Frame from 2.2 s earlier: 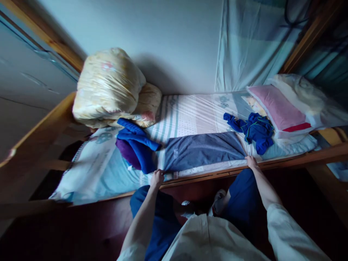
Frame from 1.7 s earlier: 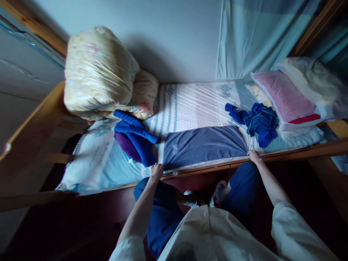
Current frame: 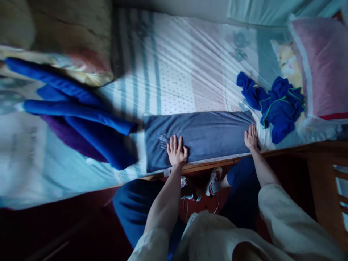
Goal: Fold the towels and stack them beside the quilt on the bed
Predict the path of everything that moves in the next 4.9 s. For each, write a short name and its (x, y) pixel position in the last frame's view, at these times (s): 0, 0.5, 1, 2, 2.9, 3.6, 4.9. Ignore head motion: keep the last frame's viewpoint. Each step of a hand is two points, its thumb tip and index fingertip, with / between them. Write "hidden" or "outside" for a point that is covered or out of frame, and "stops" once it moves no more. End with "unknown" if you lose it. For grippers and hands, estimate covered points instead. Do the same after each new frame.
left hand: (184, 146)/(180, 136) (184, 146)/(180, 135) (163, 146)/(158, 136) (183, 133)/(180, 122) stops
right hand: (246, 130)/(250, 125) (188, 139)/(189, 129) (189, 139)/(190, 128) (188, 140)/(189, 128) (237, 111)/(239, 112) (238, 118)/(241, 112) (203, 149)/(206, 156)

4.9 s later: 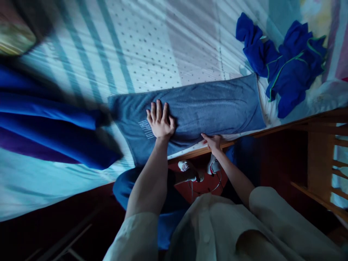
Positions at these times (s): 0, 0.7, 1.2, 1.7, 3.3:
grey-blue towel: (191, 116) (211, 116) (221, 144) outside (195, 200)
left hand: (174, 116)/(167, 102) (194, 90)/(194, 89) (186, 81)/(186, 86) unknown
right hand: (200, 132)/(204, 140) (204, 127)/(208, 135) (222, 153)/(225, 158) outside (323, 56)/(325, 42)

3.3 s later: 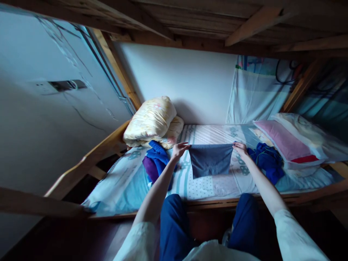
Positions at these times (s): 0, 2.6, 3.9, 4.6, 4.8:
grey-blue towel: (211, 159) (211, 179) (209, 175) stops
left hand: (191, 144)/(189, 144) (199, 158)/(198, 157) (200, 170)/(197, 165) (191, 195)/(191, 193) (192, 192)/(191, 193)
right hand: (231, 145)/(232, 144) (222, 161)/(221, 159) (219, 169)/(221, 163) (230, 190)/(230, 190) (228, 189)/(229, 192)

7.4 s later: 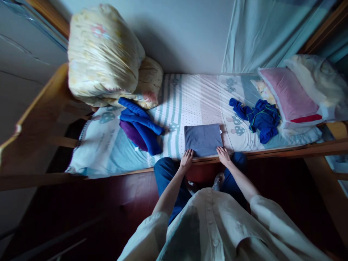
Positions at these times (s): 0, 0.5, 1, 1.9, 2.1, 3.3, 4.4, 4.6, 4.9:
grey-blue towel: (203, 140) (204, 144) (204, 142) (204, 144) (205, 145) (204, 149) (204, 145) (204, 145) (205, 153)
left hand: (190, 157)/(193, 150) (188, 160)/(193, 155) (187, 151)/(187, 149) (186, 154)/(185, 153) (186, 154)/(185, 151) (186, 159)/(189, 153) (190, 154)/(194, 145) (189, 153)/(194, 145) (188, 161)/(194, 154)
right hand: (220, 154)/(215, 148) (221, 154)/(217, 153) (219, 147)/(220, 147) (221, 147)/(222, 148) (223, 147)/(223, 145) (222, 153)/(219, 149) (219, 149)/(215, 144) (219, 147)/(215, 143) (222, 155)/(216, 151)

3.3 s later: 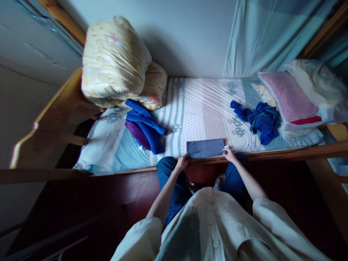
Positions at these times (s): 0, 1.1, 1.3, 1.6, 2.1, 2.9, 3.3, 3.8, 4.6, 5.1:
grey-blue towel: (206, 149) (205, 146) (205, 145) (206, 153) (205, 148) (205, 147) (196, 135) (169, 126) (155, 130) (152, 131)
left hand: (187, 159)/(191, 153) (191, 154)/(195, 145) (190, 153)/(196, 145) (189, 161)/(196, 154) (189, 148)/(188, 146) (190, 146)/(189, 149) (192, 134)/(191, 132) (177, 137)/(169, 130) (165, 139)/(161, 137) (166, 142)/(149, 142)
right hand: (223, 153)/(220, 150) (220, 150)/(216, 144) (220, 148)/(216, 144) (222, 155)/(217, 151) (219, 146)/(221, 146) (221, 147)/(223, 142) (196, 140)/(197, 128) (156, 127)/(160, 123) (143, 133)/(147, 129) (153, 137)/(161, 122)

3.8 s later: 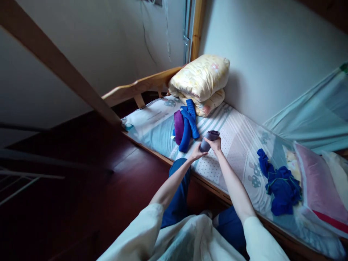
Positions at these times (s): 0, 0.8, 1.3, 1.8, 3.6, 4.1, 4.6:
grey-blue towel: (209, 141) (197, 136) (194, 135) stops
blue towel with green trim: (284, 188) (284, 188) (284, 188) (284, 188) (230, 193) (225, 198) (220, 183)
left hand: (207, 152)/(204, 142) (197, 146)/(194, 142) (195, 150)/(184, 140) (200, 163)/(200, 154) (220, 194)/(218, 191) unknown
right hand: (203, 136)/(206, 135) (190, 134)/(194, 132) (193, 141)/(204, 133) (230, 193)/(232, 190) (201, 229)/(196, 225) (188, 238)/(184, 233) (219, 227)/(221, 217)

